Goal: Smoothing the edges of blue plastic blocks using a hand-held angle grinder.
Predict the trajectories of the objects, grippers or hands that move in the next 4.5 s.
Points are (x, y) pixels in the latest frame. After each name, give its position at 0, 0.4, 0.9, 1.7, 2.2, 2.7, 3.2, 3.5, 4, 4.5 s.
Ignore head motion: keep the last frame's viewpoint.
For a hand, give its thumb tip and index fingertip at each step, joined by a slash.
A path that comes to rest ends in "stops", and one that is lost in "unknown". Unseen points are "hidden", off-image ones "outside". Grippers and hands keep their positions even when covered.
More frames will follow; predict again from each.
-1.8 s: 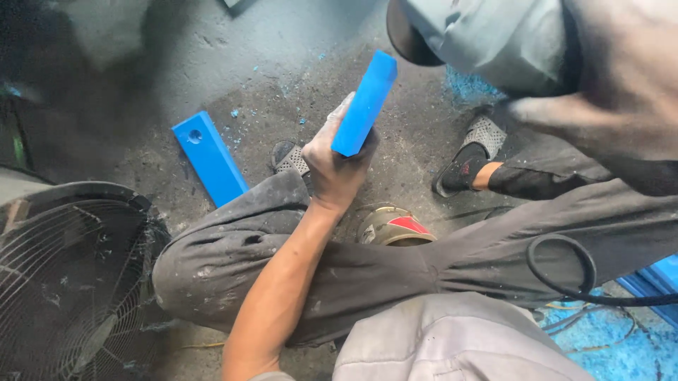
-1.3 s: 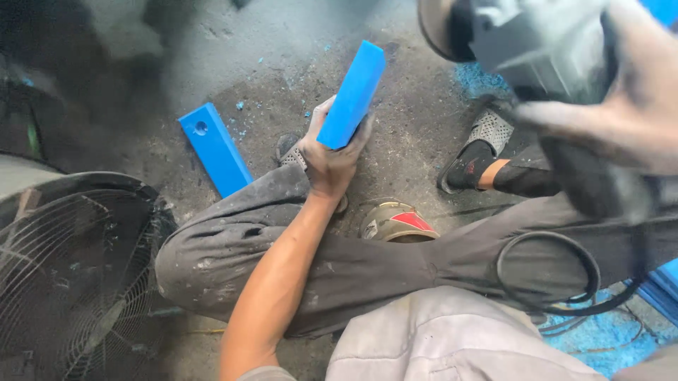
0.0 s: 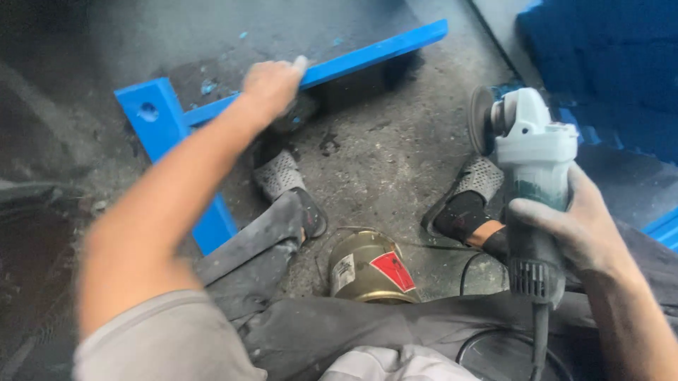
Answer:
long blue plastic block: (316, 73) (326, 67) (333, 71) (324, 74) (322, 78) (317, 74) (333, 78) (326, 75) (332, 82) (331, 77)
gray corded angle grinder: (533, 180) (439, 92) (315, 113) (254, 129) (281, 127) (376, 95) (315, 119) (276, 122) (268, 133) (257, 134)
left hand: (287, 82)/(291, 69) (227, 135)/(188, 95) (252, 110)/(217, 104) (255, 110)/(225, 104) (252, 114)/(222, 108) (255, 114)/(223, 107) (260, 113)/(229, 107) stops
right hand: (515, 204)/(526, 164) (422, 126)/(457, 85) (315, 145)/(325, 100) (266, 161)/(264, 113) (291, 158)/(296, 110) (366, 134)/(391, 95) (313, 152)/(321, 105) (287, 155)/(286, 107) (281, 162)/(281, 117) (274, 164)/(270, 115)

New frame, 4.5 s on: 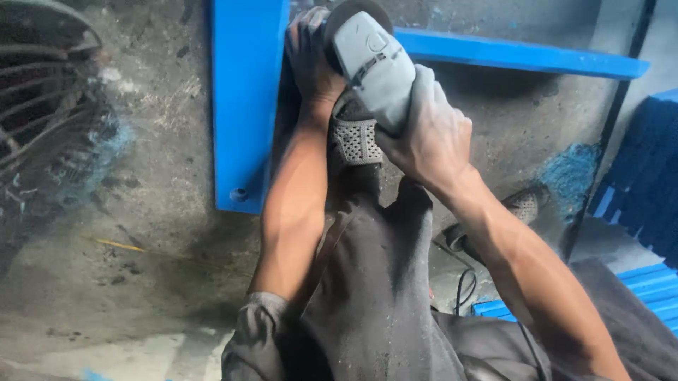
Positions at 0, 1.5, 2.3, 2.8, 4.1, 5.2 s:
long blue plastic block: (489, 53) (450, 42) (435, 33) (448, 45) (500, 37) (445, 60)
gray corded angle grinder: (383, 87) (587, 102) (599, 95) (620, 118) (386, 67) (497, 53)
left hand: (361, 48)/(326, 17) (353, 41)/(317, 15) (331, 38)/(303, 20) (335, 44)/(302, 25) (347, 34)/(306, 6) (366, 51)/(331, 14)
right hand: (383, 133)/(420, 74) (539, 123)/(610, 107) (550, 121)/(623, 103) (585, 125)/(652, 117) (386, 120)/(433, 51) (498, 68)/(496, 35)

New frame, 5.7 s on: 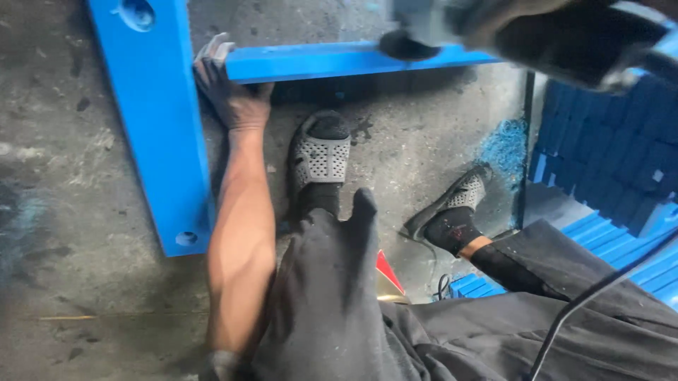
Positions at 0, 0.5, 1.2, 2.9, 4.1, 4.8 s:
long blue plastic block: (371, 59) (364, 52) outside (552, 192) outside (528, 169)
gray corded angle grinder: hidden hidden (625, 238) outside (596, 277) (598, 304)
left hand: (279, 68)/(234, 44) (251, 62)/(201, 39) (660, 28)/outside (569, 199)/(616, 165) (614, 224)/outside (591, 197)/outside

